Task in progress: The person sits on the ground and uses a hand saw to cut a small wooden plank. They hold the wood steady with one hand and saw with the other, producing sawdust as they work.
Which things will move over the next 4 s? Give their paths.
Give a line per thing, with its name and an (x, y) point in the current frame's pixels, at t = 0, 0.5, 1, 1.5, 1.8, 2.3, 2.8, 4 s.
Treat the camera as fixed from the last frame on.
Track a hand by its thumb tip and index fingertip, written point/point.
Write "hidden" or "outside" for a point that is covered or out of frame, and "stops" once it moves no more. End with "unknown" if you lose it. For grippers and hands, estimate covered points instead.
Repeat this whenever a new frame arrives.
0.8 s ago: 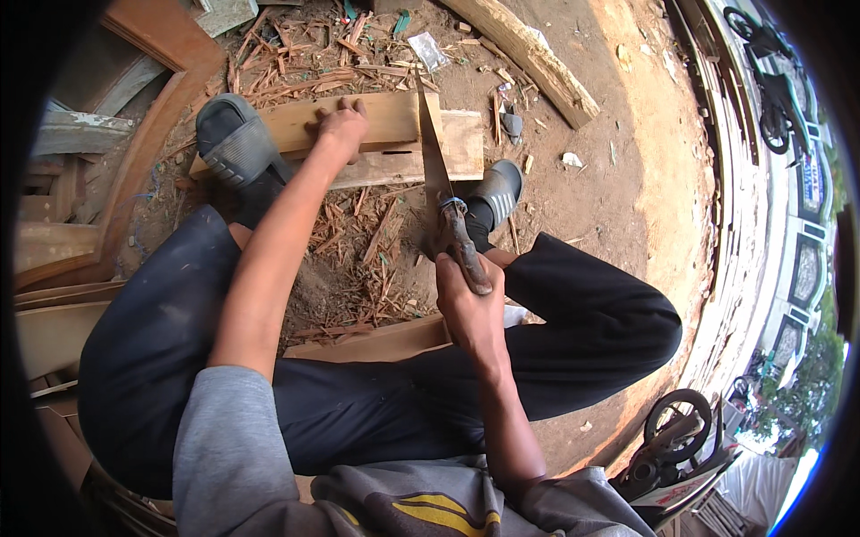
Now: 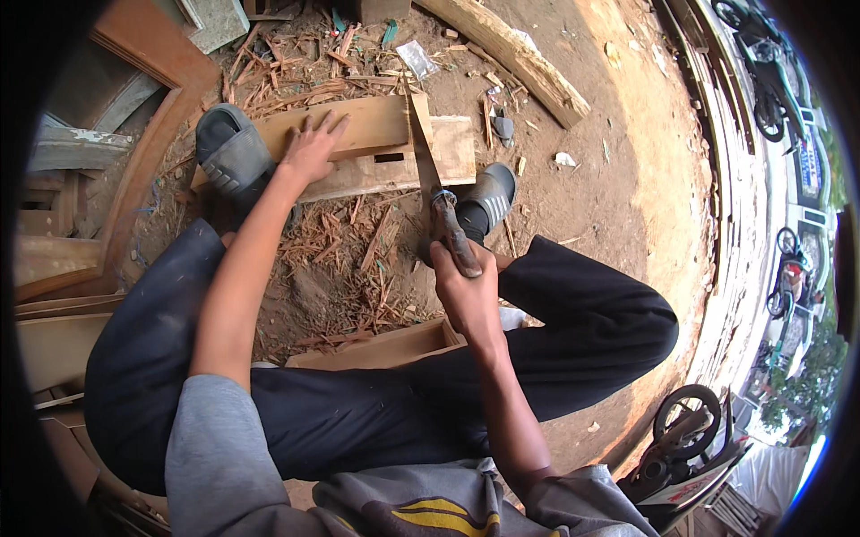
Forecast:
hand saw: (435, 181) (433, 198) (434, 211) (429, 215) (432, 201) (433, 201) (431, 198) (751, 269)
small smooth tan wooden plank: (309, 132) (308, 129) (311, 126) (310, 123) (310, 125) (308, 126) (311, 122) (329, 164)
left hand: (331, 163)/(341, 113) (374, 156)/(361, 100) (378, 153)/(374, 97) (386, 161)/(370, 94) (381, 157)/(375, 97) (377, 142)/(397, 107) (378, 153)/(369, 86) (372, 206)/(373, 138)
right hand: (436, 243)/(439, 264) (438, 266)/(441, 286) (440, 282)/(443, 301) (430, 290)/(434, 309) (434, 270)/(437, 286) (433, 266)/(433, 282) (432, 263)/(434, 281) (729, 302)/(725, 298)

